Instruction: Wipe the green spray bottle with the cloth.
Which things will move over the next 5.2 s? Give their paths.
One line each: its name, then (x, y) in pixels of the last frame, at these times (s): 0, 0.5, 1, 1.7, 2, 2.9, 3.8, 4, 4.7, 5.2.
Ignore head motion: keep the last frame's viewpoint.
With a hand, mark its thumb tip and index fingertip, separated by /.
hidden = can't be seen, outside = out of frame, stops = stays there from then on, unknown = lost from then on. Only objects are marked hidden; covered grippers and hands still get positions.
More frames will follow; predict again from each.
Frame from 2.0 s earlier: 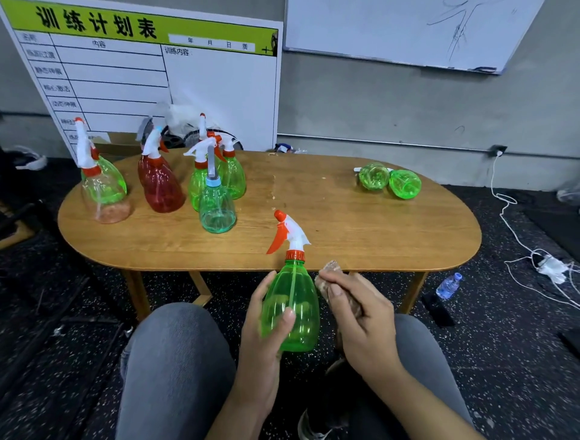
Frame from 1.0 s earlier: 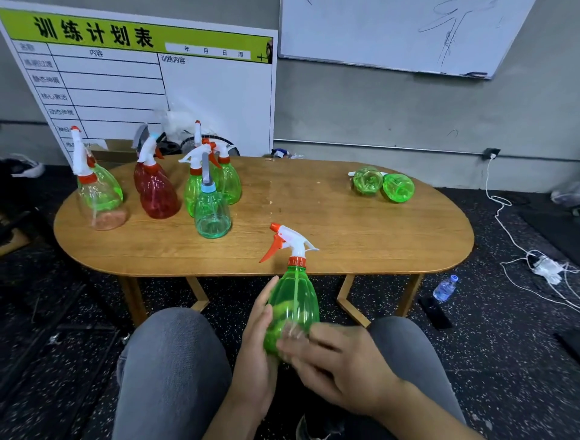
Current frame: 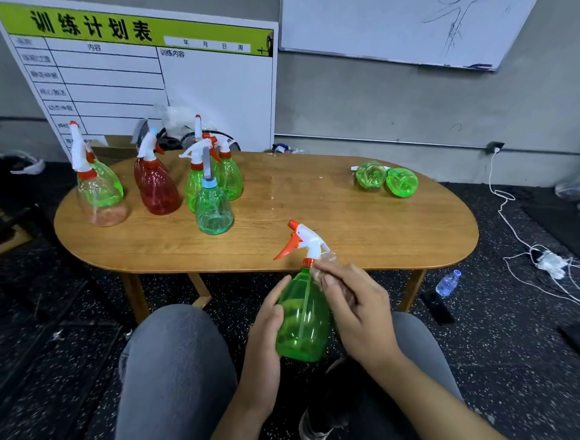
bright green spray bottle: (304, 307) (300, 303) (298, 302) (295, 299) (297, 297) (300, 306) (292, 303) (301, 303) (304, 306) (304, 310)
brown patterned cloth: (328, 270) (295, 327) (330, 295) (302, 304) (305, 303) (319, 276) (321, 293) (335, 274) (321, 252) (301, 260)
left hand: (284, 304)/(290, 280) (280, 309)/(290, 283) (306, 315)/(289, 277) (282, 308)/(284, 279) (280, 306)/(286, 276) (287, 308)/(289, 280) (314, 325)/(281, 280) (323, 332)/(290, 280) stops
right hand: (328, 276)/(316, 263) (296, 347)/(283, 331) (330, 298)/(319, 283) (299, 319)/(288, 305) (305, 317)/(292, 302) (312, 275)/(302, 263) (309, 286)/(302, 269) (321, 273)/(318, 257) (304, 252)/(305, 242) (281, 261)/(281, 252)

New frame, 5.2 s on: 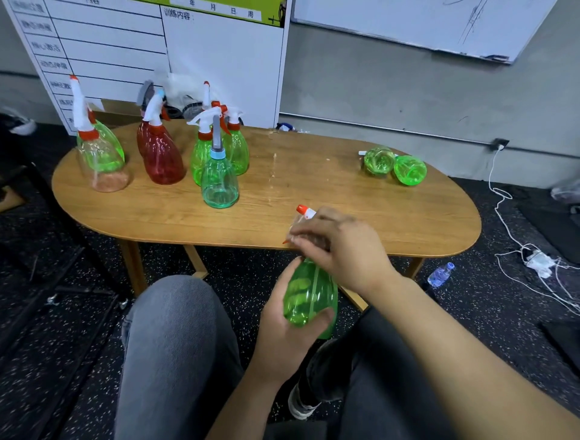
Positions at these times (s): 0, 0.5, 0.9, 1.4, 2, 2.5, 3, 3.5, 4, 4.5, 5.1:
bright green spray bottle: (312, 288) (317, 286) (309, 283) (310, 285) (314, 287) (310, 283) (303, 282) (304, 279) (309, 282) stops
brown patterned cloth: (313, 238) (333, 221) (334, 238) (339, 220) (338, 214) (355, 200) (316, 224) (340, 306) (339, 317) (339, 319) (345, 312)
left hand: (331, 311)/(305, 264) (332, 317)/(306, 264) (328, 310)/(299, 260) (328, 314)/(300, 261) (331, 321)/(307, 264) (327, 315)/(301, 261) (321, 311)/(297, 259) (306, 303)/(290, 258) (311, 294)/(293, 260) (300, 289)/(289, 258) (303, 281)/(290, 252)
right hand: (293, 237)/(292, 228) (318, 218)/(320, 208) (313, 242)/(310, 234) (319, 210)/(313, 205) (315, 203)/(310, 198) (333, 193)/(332, 189) (297, 222)/(294, 211) (334, 278)/(321, 269) (332, 284)/(318, 276) (332, 286)/(318, 278) (339, 282)/(326, 272)

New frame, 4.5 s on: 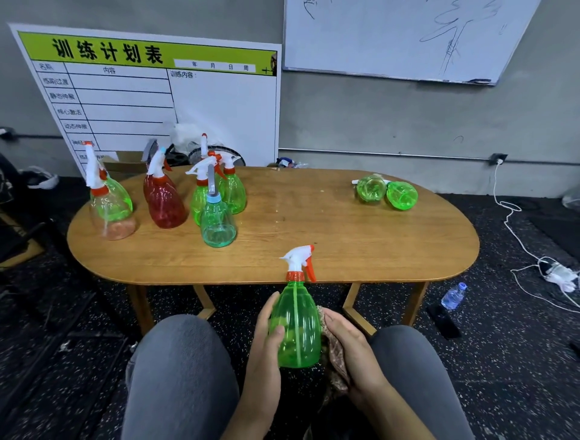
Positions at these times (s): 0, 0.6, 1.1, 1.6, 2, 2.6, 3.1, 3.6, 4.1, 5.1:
brown patterned cloth: (333, 352) (338, 345) (337, 345) (305, 267) (314, 252) (320, 254) (323, 262) (330, 266) (342, 251) (344, 313)
left hand: (289, 325)/(280, 294) (290, 316)/(280, 288) (286, 316)/(279, 288) (284, 319)/(278, 290) (287, 324)/(282, 291) (284, 320)/(279, 291) (278, 319)/(275, 290) (277, 321)/(274, 290) (280, 318)/(276, 290) (323, 348)/(285, 294)
right hand: (324, 319)/(311, 311) (329, 315)/(319, 304) (332, 312)/(325, 302) (293, 270)/(292, 261) (299, 253)/(301, 244) (304, 256)/(305, 247) (310, 264)/(309, 252) (315, 267)/(314, 254) (329, 250)/(329, 237) (324, 288)/(320, 282)

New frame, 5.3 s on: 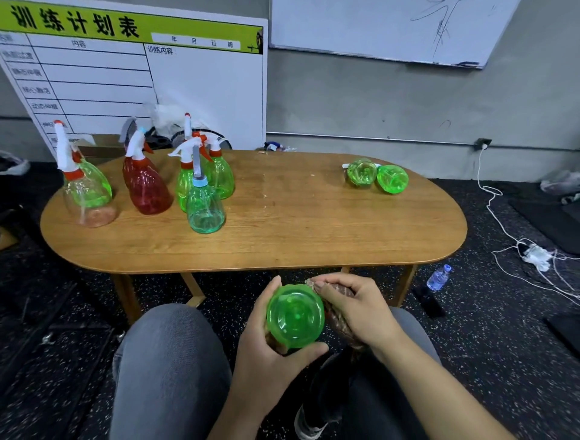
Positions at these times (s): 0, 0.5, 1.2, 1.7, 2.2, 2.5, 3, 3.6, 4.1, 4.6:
bright green spray bottle: (295, 316) (286, 316) (283, 313) (277, 311) (274, 312) (278, 313) (277, 313) (277, 286) (264, 255) (268, 218)
brown patterned cloth: (337, 308) (313, 294) (316, 304) (294, 320) (288, 304) (298, 313) (296, 310) (328, 293) (311, 269) (301, 240)
left hand: (331, 355)/(285, 281) (319, 340)/(276, 286) (314, 335)/(273, 284) (299, 329)/(268, 283) (297, 336)/(269, 285) (305, 335)/(269, 282) (303, 336)/(270, 283) (308, 326)/(281, 280) (290, 287)/(249, 242) (279, 245)/(258, 205)
right hand: (317, 284)/(311, 280) (299, 294)/(294, 284) (303, 309)/(298, 301) (281, 325)/(273, 319) (276, 309)/(270, 304) (287, 322)/(280, 314) (284, 315)/(276, 309) (313, 292)/(309, 281) (296, 265)/(293, 257) (290, 233)/(289, 227)

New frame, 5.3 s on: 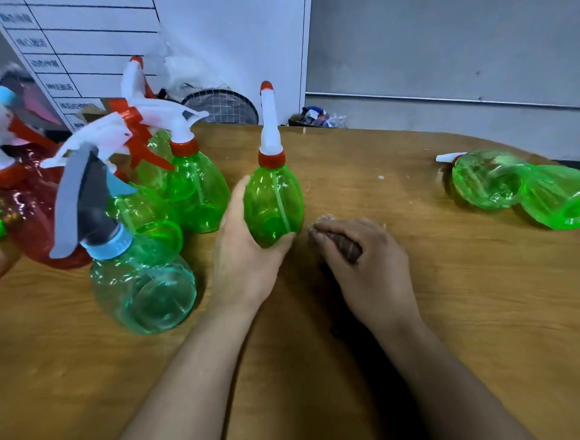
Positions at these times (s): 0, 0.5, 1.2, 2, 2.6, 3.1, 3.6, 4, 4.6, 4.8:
olive green spray bottle: (488, 180) (488, 180) (502, 182) (448, 186) outside outside outside outside outside outside
brown patterned cloth: (339, 245) (402, 255) outside (500, 333) hidden hidden hidden hidden hidden hidden
left hand: (295, 236)/(253, 173) (356, 274)/(293, 217) (547, 213)/(535, 136) (537, 251)/(472, 157) unknown
right hand: (319, 237)/(316, 222) (383, 245)/(378, 227) outside/(578, 223) (512, 268)/(503, 244) unknown

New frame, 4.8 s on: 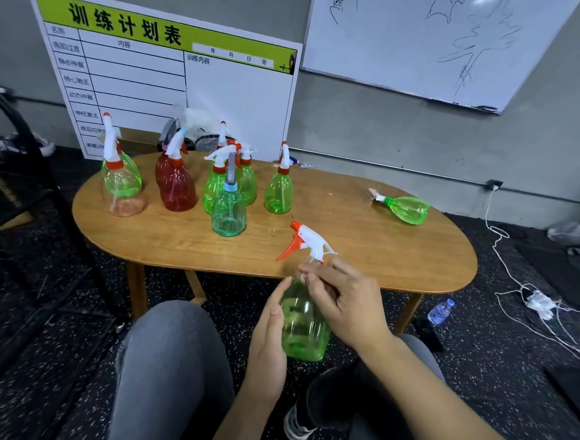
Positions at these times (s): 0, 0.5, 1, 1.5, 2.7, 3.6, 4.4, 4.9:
brown patterned cloth: (314, 276) (294, 308) (333, 275) (306, 310) (315, 277) (331, 268) (295, 335) (312, 280)
left hand: (278, 301)/(290, 278) (269, 299)/(284, 278) (309, 311)/(295, 275) (284, 303)/(290, 279) (282, 303)/(290, 279) (320, 320)/(297, 279) (288, 303)/(291, 279) (286, 302)/(288, 278)
right hand: (310, 271)/(301, 261) (296, 321)/(286, 309) (332, 264)/(322, 251) (307, 321)/(295, 310) (315, 272)/(305, 261) (330, 265)/(320, 252) (294, 350)/(284, 338) (312, 283)/(304, 271)

